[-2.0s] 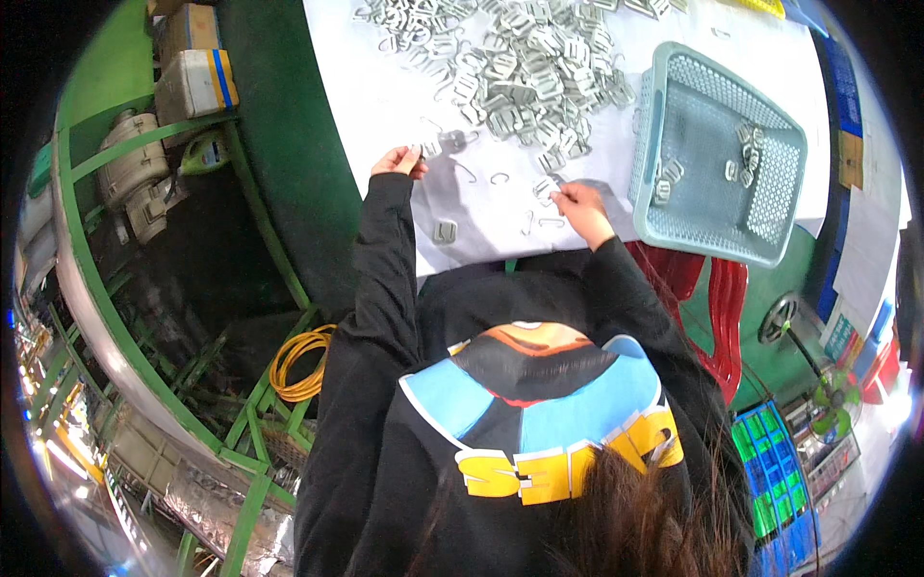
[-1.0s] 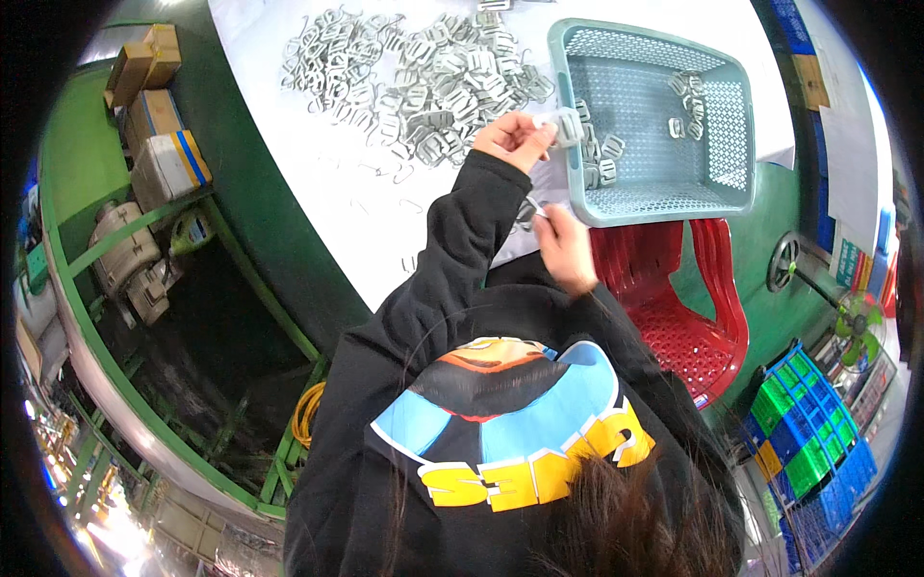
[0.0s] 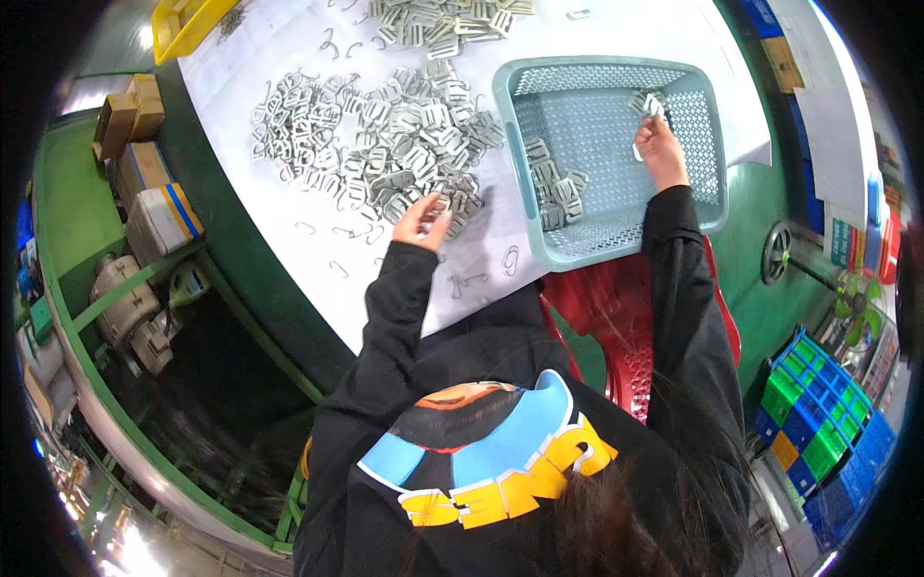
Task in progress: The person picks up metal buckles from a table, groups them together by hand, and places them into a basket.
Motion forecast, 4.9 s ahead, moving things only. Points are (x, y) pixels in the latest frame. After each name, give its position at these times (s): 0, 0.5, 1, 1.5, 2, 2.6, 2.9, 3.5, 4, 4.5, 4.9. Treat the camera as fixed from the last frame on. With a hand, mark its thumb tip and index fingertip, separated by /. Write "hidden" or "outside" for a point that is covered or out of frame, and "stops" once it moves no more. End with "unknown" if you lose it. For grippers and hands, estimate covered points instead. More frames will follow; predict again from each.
silver metal buckle: hidden hidden hidden (441, 175) (465, 187) (574, 167) (568, 187) hidden hidden hidden hidden
silver metal buckle: hidden hidden hidden (378, 205) (380, 231) (399, 229) (413, 229) (572, 174) (573, 185) stops
left hand: (445, 220)/(436, 195) (307, 303)/(311, 297) (381, 246)/(365, 238) (363, 197)/(368, 199) (360, 231)/(368, 235) (379, 230)/(390, 234) (396, 233)/(408, 235) (399, 221)/(382, 221) (392, 206)/(381, 215) (380, 264)/(376, 272) (367, 281)/(366, 287)
right hand: (659, 117)/(648, 114) (545, 184)/(533, 158) (434, 184)/(432, 153) (441, 175)/(448, 174) (474, 180)/(475, 188) (583, 164)/(578, 174) (576, 177)/(583, 181) (579, 173)/(582, 174) (465, 187)/(463, 171) (390, 242)/(389, 221) (410, 241)/(402, 224)

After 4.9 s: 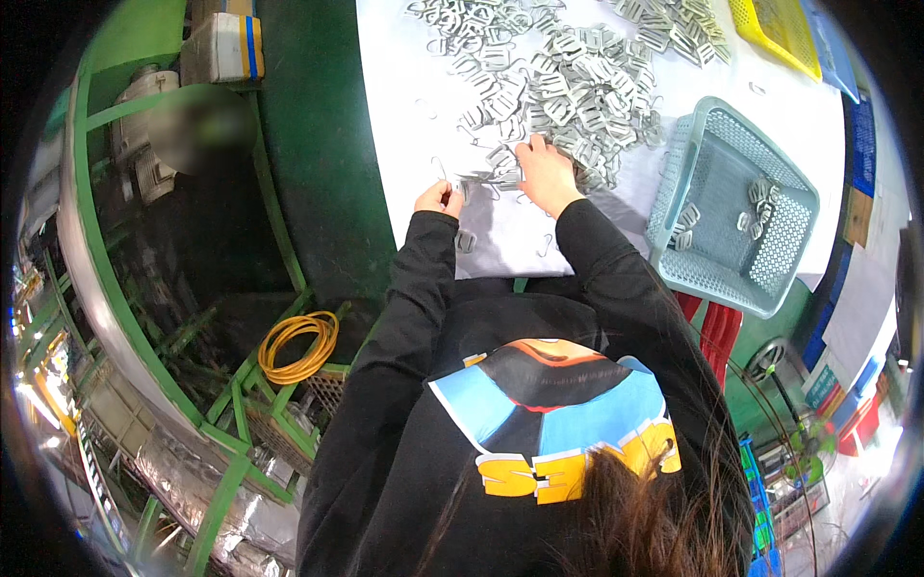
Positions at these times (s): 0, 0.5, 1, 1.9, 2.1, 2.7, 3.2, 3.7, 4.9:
silver metal buckle: hidden hidden (476, 170) (503, 192) (518, 200) (512, 238) (465, 235) stops
silver metal buckle: hidden hidden (561, 154) (543, 195) (535, 208) (542, 226) (607, 255) (625, 251) hidden
left hand: (458, 194)/(452, 199) (468, 172)/(456, 169) (490, 169)/(488, 167) (503, 185)/(518, 188) (512, 192)/(534, 196) (506, 233)/(512, 237) (457, 239)/(452, 238) (447, 238)/(427, 215) (433, 181)/(433, 189)
right hand: (525, 179)/(527, 160) (500, 137)/(529, 126) (552, 168)/(560, 166) (550, 205)/(555, 197) (530, 215)/(535, 203) (538, 231)/(542, 213) (610, 245)/(600, 242) (641, 253)/(624, 234) (506, 171)/(489, 160)

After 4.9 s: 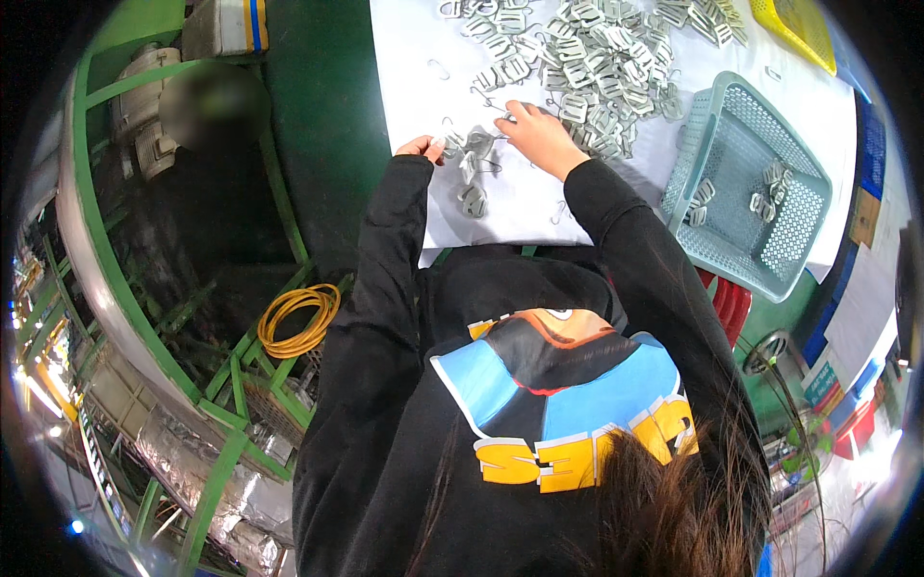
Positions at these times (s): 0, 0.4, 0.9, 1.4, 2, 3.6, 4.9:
silver metal buckle: hidden (511, 119) (549, 151) (576, 139) (595, 98) (770, 197) hidden
silver metal buckle: (452, 144) (474, 118) (505, 134) (484, 117) (473, 118) hidden hidden
left hand: (443, 143)/(443, 151) (463, 116)/(463, 130) (492, 128)/(495, 140) (472, 113)/(477, 124) (459, 118)/(458, 130) (531, 93)/(515, 78) (460, 115)/(456, 107)
right hand: (519, 135)/(502, 122) (529, 132)/(530, 122) (568, 149)/(562, 153) (570, 147)/(577, 136) (592, 95)/(597, 111) (769, 201)/(765, 193) (499, 64)/(503, 40)

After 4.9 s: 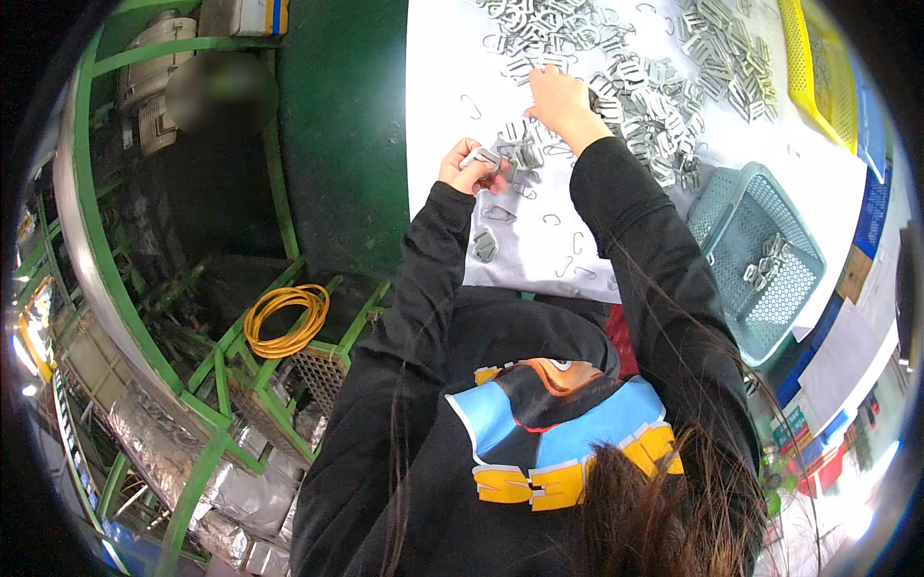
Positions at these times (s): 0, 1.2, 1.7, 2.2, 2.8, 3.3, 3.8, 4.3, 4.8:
silver metal buckle: (481, 159) (460, 103) (460, 96) (588, 239) hidden hidden hidden hidden hidden
silver metal buckle: hidden (597, 201) (572, 212) (615, 225) hidden hidden hidden hidden hidden
silver metal buckle: hidden hidden hidden hidden (514, 140) (490, 149) (491, 177) (675, 290) hidden
silver metal buckle: hidden hidden hidden hidden hidden hidden hidden (736, 260) (770, 269)
left hand: (486, 163)/(482, 152) (460, 125)/(435, 109) (465, 103)/(449, 91) (602, 251)/(595, 222) (522, 150)/(507, 136) (486, 142)/(479, 143) (480, 172)/(475, 158) (670, 294)/(686, 282) (707, 304)/(718, 298)
right hand: (531, 109)/(539, 84) (611, 187)/(601, 181) (580, 190)/(568, 174) (616, 221)/(609, 211) (806, 283)/(813, 272) (563, 164)/(562, 149) (540, 156)/(537, 136) (736, 266)/(738, 262) (780, 271)/(778, 272)

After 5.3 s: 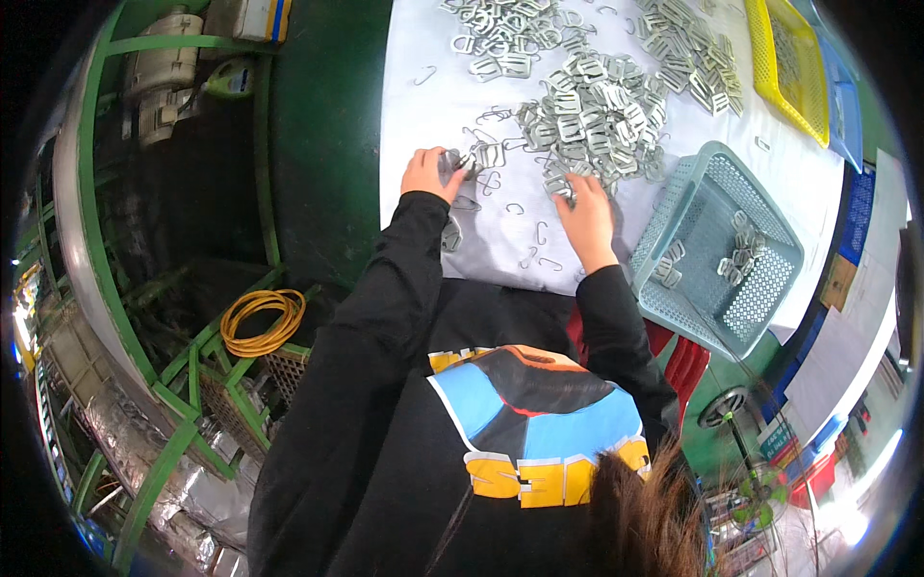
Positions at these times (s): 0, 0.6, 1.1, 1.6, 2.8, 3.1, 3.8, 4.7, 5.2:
silver metal buckle: (560, 185) (572, 205) (562, 216) (543, 216) (762, 253) hidden hidden hidden hidden
silver metal buckle: (455, 162) (456, 161) (463, 163) (477, 170) hidden hidden hidden hidden hidden
silver metal buckle: hidden hidden hidden hidden hidden hidden hidden (625, 180) (776, 262)
left hand: (462, 175)/(444, 154) (461, 170)/(456, 166) (459, 163)/(456, 165) (472, 167)/(468, 174) (493, 146)/(480, 148) (524, 198)/(521, 206) (544, 191)/(547, 173) (533, 186)/(531, 161) (506, 165)/(509, 154)
right hand: (563, 198)/(576, 178) (578, 197)/(582, 198) (569, 206)/(560, 212) (536, 217)/(539, 211) (758, 244)/(770, 248) (569, 221)/(577, 213) (717, 217)/(722, 210) (640, 188)/(641, 188) (772, 254)/(777, 257)

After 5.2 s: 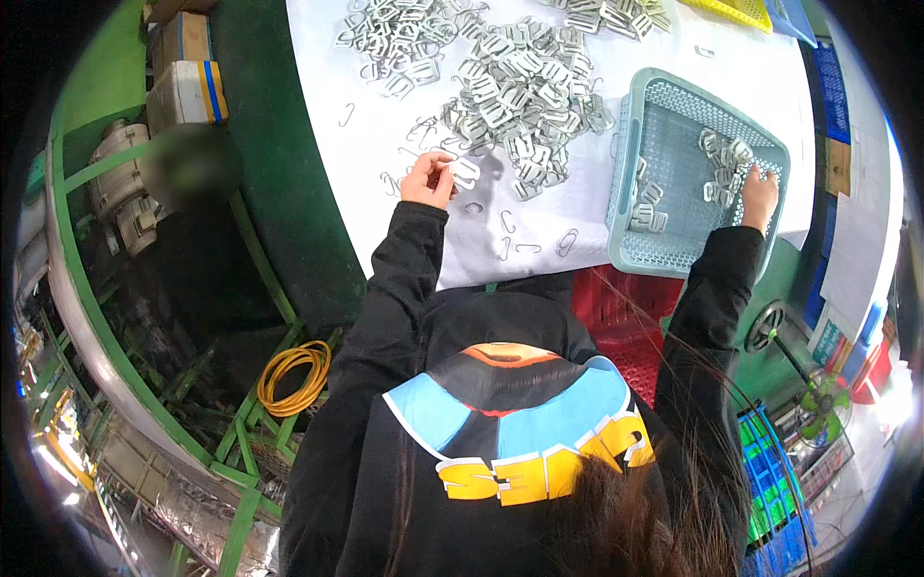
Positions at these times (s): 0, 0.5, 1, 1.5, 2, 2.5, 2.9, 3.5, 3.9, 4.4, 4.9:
silver metal buckle: (463, 173) (619, 196) (633, 186) hidden hidden hidden hidden hidden hidden hidden hidden
silver metal buckle: hidden hidden hidden hidden (534, 185) (552, 187) (551, 191) (541, 203) (517, 219) (537, 207) (433, 231)
silver metal buckle: hidden hidden hidden hidden hidden hidden (510, 165) (441, 164) (410, 190) (411, 203) (411, 206)
left hand: (449, 170)/(449, 160) (544, 210)/(544, 180) (448, 191)/(438, 170) (369, 255)/(371, 252) (417, 232)/(397, 225) (509, 197)/(509, 175) (510, 183)/(501, 159) (435, 160)/(440, 163) (390, 174)/(407, 169) (429, 198)/(431, 196) (360, 184)/(418, 166)
right hand: (757, 164)/(763, 166) (616, 199)/(612, 205) (629, 197)/(626, 187) (439, 233)/(434, 226) (544, 184)/(569, 174) (558, 195)/(557, 186) (549, 200)/(550, 190) (540, 207)/(546, 203) (522, 218)/(529, 217) (546, 211)/(552, 210) (440, 241)/(438, 236)

